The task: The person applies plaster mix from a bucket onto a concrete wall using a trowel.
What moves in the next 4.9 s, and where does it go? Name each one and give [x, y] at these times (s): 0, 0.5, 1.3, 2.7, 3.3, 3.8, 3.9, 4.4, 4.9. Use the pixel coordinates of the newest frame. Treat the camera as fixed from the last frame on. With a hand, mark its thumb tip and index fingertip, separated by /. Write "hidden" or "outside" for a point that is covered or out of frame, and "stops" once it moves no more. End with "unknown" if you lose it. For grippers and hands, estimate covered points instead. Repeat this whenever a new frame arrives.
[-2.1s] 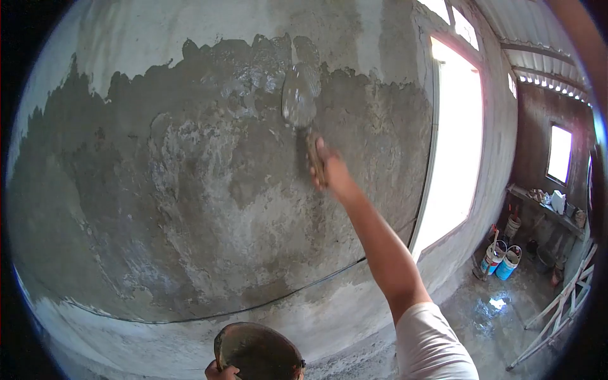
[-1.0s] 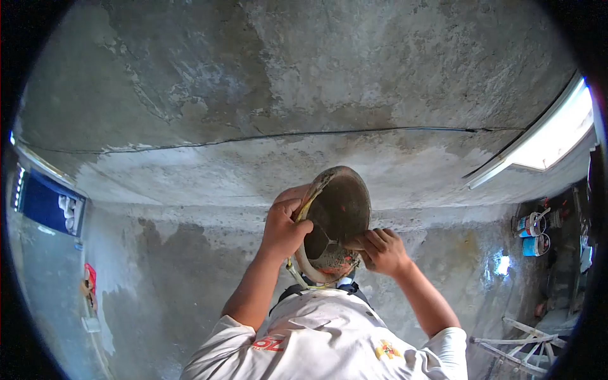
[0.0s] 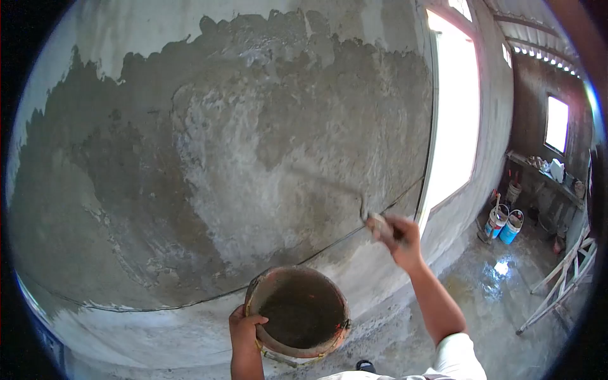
plaster-stained bucket with yellow handle: [298, 313] [322, 294] [305, 309] [281, 347] [301, 338] [324, 305] [330, 296] [342, 277] [330, 292]
wooden-handled trowel: [350, 195] [331, 58] [310, 98] [313, 348] [309, 351] [336, 295] [345, 273] [365, 74] [362, 112]
left hand: [264, 319]/[260, 304] [296, 304]/[284, 293] [278, 321]/[270, 314] [262, 357]/[260, 348] [281, 345]/[278, 341] [300, 315]/[293, 304] [304, 308]/[296, 295] [318, 287]/[308, 277] [307, 306]/[298, 298]
right hand: [374, 230]/[379, 227] [353, 76]/[343, 87] [341, 108]/[333, 127] [348, 351]/[347, 341] [345, 339]/[328, 338] [365, 299]/[363, 287] [375, 279]/[374, 267] [391, 100]/[385, 114] [386, 133]/[376, 141]

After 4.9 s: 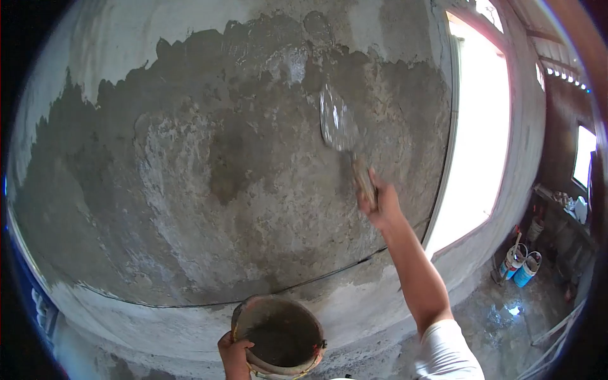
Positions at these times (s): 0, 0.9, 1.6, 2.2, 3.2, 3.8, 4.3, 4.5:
plaster-stained bucket with yellow handle: [278, 336] [253, 349] [255, 359] [246, 362] [269, 349] [270, 351] [276, 356] [270, 360]
wooden-handled trowel: [344, 141] [314, 73] [386, 208] [360, 234] [329, 55] [333, 106] [331, 165] [341, 264]
left hand: [249, 344]/[245, 333] [225, 354]/[222, 345] [225, 360]/[222, 350] [219, 370]/[215, 359] [243, 367]/[238, 359] [249, 369]/[242, 361] stops
right hand: [373, 169]/[359, 179] [337, 94]/[331, 126] [392, 240]/[373, 251] [358, 268]/[341, 273] [351, 76]/[348, 97] [357, 133]/[361, 152] [352, 195]/[358, 202] [362, 294]/[365, 288]

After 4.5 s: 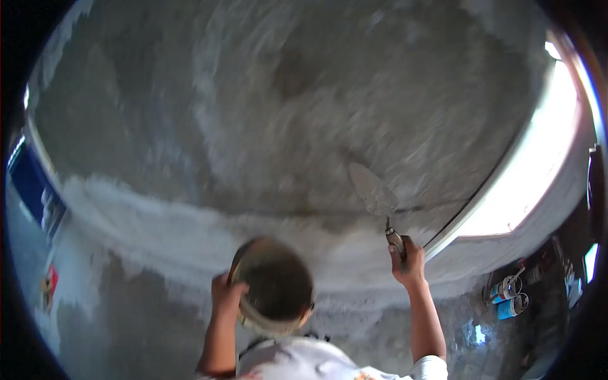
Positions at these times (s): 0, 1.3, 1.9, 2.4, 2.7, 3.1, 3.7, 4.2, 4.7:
plaster-stained bucket with yellow handle: [273, 285] [239, 287] [297, 267] [302, 273] [298, 275] [290, 278] [277, 275] [307, 275] [318, 284]
wooden-handled trowel: [382, 205] [274, 284] [466, 55] [458, 74] [477, 18] [437, 76] [434, 55] [471, 19] [444, 216]
left hand: [246, 289]/[245, 279] [211, 280]/[218, 266] [262, 263]/[264, 245] [272, 275]/[269, 263] [263, 280]/[262, 269] [255, 287]/[253, 276] [246, 289]/[244, 280] [275, 289]/[272, 281] [296, 293]/[294, 283]
right hand: [391, 245]/[396, 240] [301, 306]/[306, 296] [476, 103]/[471, 106] [472, 111]/[459, 112] [494, 49]/[477, 56] [457, 107]/[440, 126] [453, 87]/[445, 112] [490, 45]/[481, 70] [442, 248]/[436, 256]

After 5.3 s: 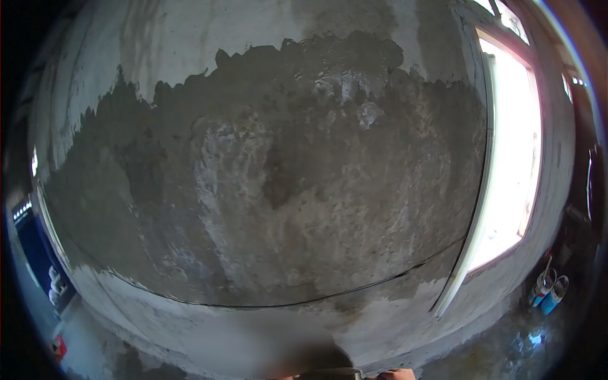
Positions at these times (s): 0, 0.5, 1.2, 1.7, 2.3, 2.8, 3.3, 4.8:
plaster-stained bucket with yellow handle: [312, 361] [258, 377] [226, 355] [207, 353] [166, 327] [154, 313] [173, 327] [155, 331]
wooden-handled trowel: [371, 376] outside [248, 362] [212, 367] [191, 334] [133, 169] [163, 138] [143, 170]
left hand: [293, 372]/[292, 365] outside/[239, 374] [207, 353]/[210, 342] [191, 348]/[199, 337] [153, 321]/[156, 317] [140, 307]/[144, 300] [156, 319]/[157, 313] [141, 332]/[140, 331]
right hand: outside outside [276, 362]/[268, 358] outside/[225, 368] [196, 358]/[200, 350] [137, 207]/[149, 203] [167, 155]/[184, 166] [143, 188]/[164, 193]

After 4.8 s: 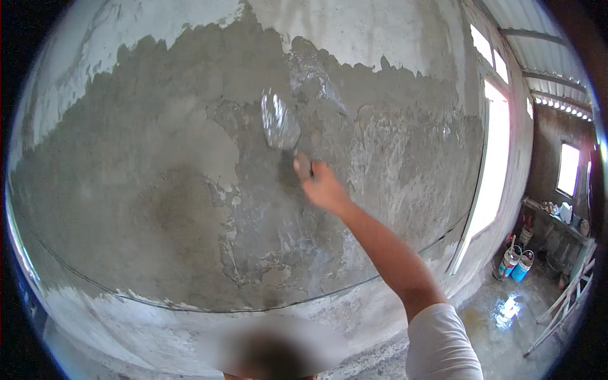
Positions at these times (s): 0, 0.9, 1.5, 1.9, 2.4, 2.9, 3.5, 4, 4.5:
plaster-stained bucket with yellow handle: [275, 353] [275, 362] [334, 369] [372, 366] [359, 365] [316, 339] [283, 347] [268, 351] [271, 352]
wooden-handled trowel: [286, 139] [384, 294] [358, 361] [369, 370] [361, 356] [367, 274] [295, 74] [303, 68] [302, 88]
left hand: [250, 366]/[249, 366] [256, 375]/[256, 373] [311, 378]/[307, 361] [351, 371]/[351, 354] [336, 370]/[332, 358] [288, 345]/[282, 334] [252, 350]/[251, 345] [243, 356]/[241, 349] [243, 360]/[241, 357]
right hand: [300, 160]/[314, 170] [382, 326]/[390, 330] [396, 365]/[389, 356] [397, 363]/[388, 360] [392, 362]/[386, 350] [387, 297]/[394, 282] [311, 94]/[311, 111] [317, 90]/[319, 112] [317, 111]/[324, 127]

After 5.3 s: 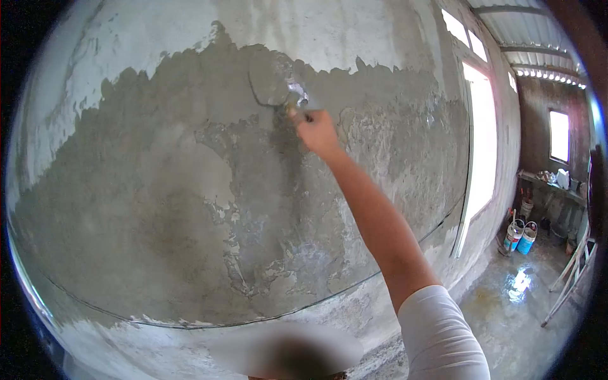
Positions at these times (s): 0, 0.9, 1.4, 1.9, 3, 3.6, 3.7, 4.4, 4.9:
plaster-stained bucket with yellow handle: [302, 357] [332, 366] [377, 356] [409, 346] [390, 311] [400, 270] [398, 269] [357, 257] [327, 297]
wooden-handled trowel: [275, 96] [346, 226] [391, 306] [419, 361] [385, 323] [417, 266] [415, 263] [350, 101] [349, 101]
left hand: [277, 373]/[276, 373] outside [366, 367]/[362, 363] [392, 348]/[389, 337] [371, 310]/[373, 301] [378, 274]/[373, 266] [377, 274]/[371, 264] [316, 261]/[310, 244] [285, 299]/[279, 282]
right hand: [298, 113]/[308, 131] [374, 251]/[376, 249] [445, 354]/[445, 352] [443, 365]/[446, 363] [409, 332]/[406, 325] [440, 273]/[439, 265] [439, 268]/[438, 259] [376, 122]/[376, 130] [362, 113]/[360, 132]

